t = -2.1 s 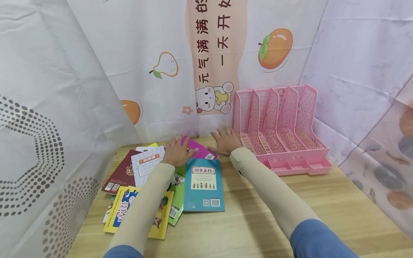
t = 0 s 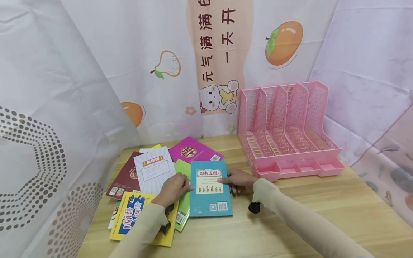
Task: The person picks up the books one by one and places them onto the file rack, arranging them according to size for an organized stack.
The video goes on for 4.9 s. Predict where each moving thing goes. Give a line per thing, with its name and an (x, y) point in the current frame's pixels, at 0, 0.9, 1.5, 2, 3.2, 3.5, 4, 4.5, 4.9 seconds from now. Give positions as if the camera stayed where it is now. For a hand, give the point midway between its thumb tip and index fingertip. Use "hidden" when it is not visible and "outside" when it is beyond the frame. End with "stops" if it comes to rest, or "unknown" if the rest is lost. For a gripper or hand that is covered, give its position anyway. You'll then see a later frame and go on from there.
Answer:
teal illustrated book: (210, 187) (213, 188) (211, 182) (209, 180) (217, 158) (222, 152) (216, 158) (208, 165) (201, 157)
left hand: (193, 189) (198, 186) (204, 171) (206, 173) (213, 175) (205, 170) (201, 172) (203, 181) (198, 174)
right hand: (223, 184) (226, 179) (222, 181) (216, 198) (234, 174) (236, 170) (229, 170) (229, 176) (235, 168)

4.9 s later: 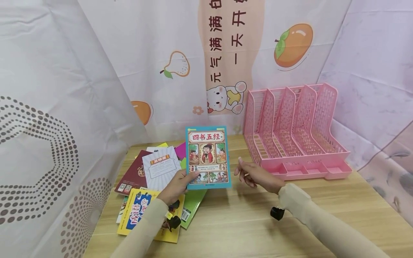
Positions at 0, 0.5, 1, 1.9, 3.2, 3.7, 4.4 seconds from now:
teal illustrated book: (208, 157) (218, 158) (230, 155) (266, 138) (307, 130) (329, 125) (359, 117)
left hand: (205, 173) (214, 174) (213, 173) (237, 172) (268, 162) stops
right hand: (242, 169) (241, 176) (240, 167) (273, 151) (309, 150) (328, 145) (354, 142)

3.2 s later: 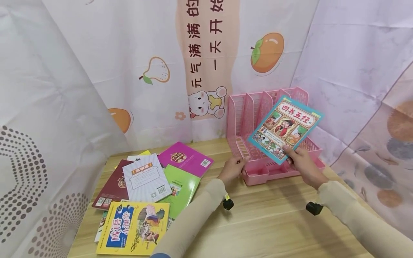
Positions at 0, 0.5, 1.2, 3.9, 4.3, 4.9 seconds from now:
teal illustrated book: (285, 130) (303, 124) (328, 116) hidden (299, 121) (301, 124)
left hand: (251, 163) (251, 164) (251, 164) (247, 165) (248, 166) (227, 163)
right hand: (287, 148) (303, 143) (326, 139) unknown

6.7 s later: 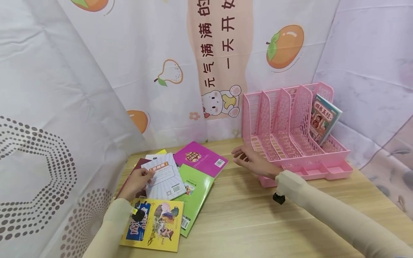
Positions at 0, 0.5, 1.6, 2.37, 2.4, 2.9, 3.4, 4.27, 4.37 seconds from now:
white book with yellow and red title: (163, 177) (163, 178) (164, 178) (172, 164) (174, 165) (187, 171) (169, 171) (203, 179) (205, 178)
left hand: (156, 177) (155, 186) (152, 178) (167, 172) (169, 172) (181, 172) (181, 178) (195, 187) unknown
right hand: (237, 157) (230, 162) (230, 175) (224, 170) (224, 170) (220, 171) (220, 172) (226, 161) (229, 160)

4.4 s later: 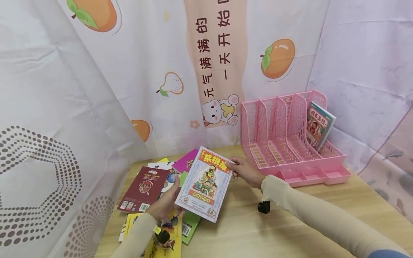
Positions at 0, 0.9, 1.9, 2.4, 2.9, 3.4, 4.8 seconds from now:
white book with yellow and red title: (206, 183) (205, 171) (223, 156) (236, 149) (250, 143) (267, 137) (303, 125)
right hand: (228, 165) (219, 186) (235, 170) (249, 166) (260, 158) (275, 154) (306, 147)

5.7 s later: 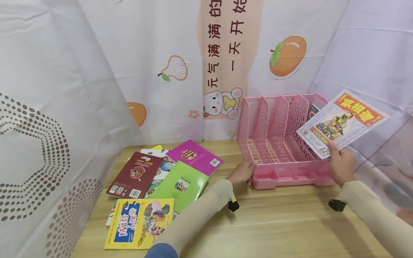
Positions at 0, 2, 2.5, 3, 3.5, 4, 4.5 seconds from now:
white book with yellow and red title: (339, 123) hidden hidden hidden (309, 130) stops
left hand: (262, 168) (263, 167) (262, 167) (262, 167) (257, 169) (234, 164) (213, 169)

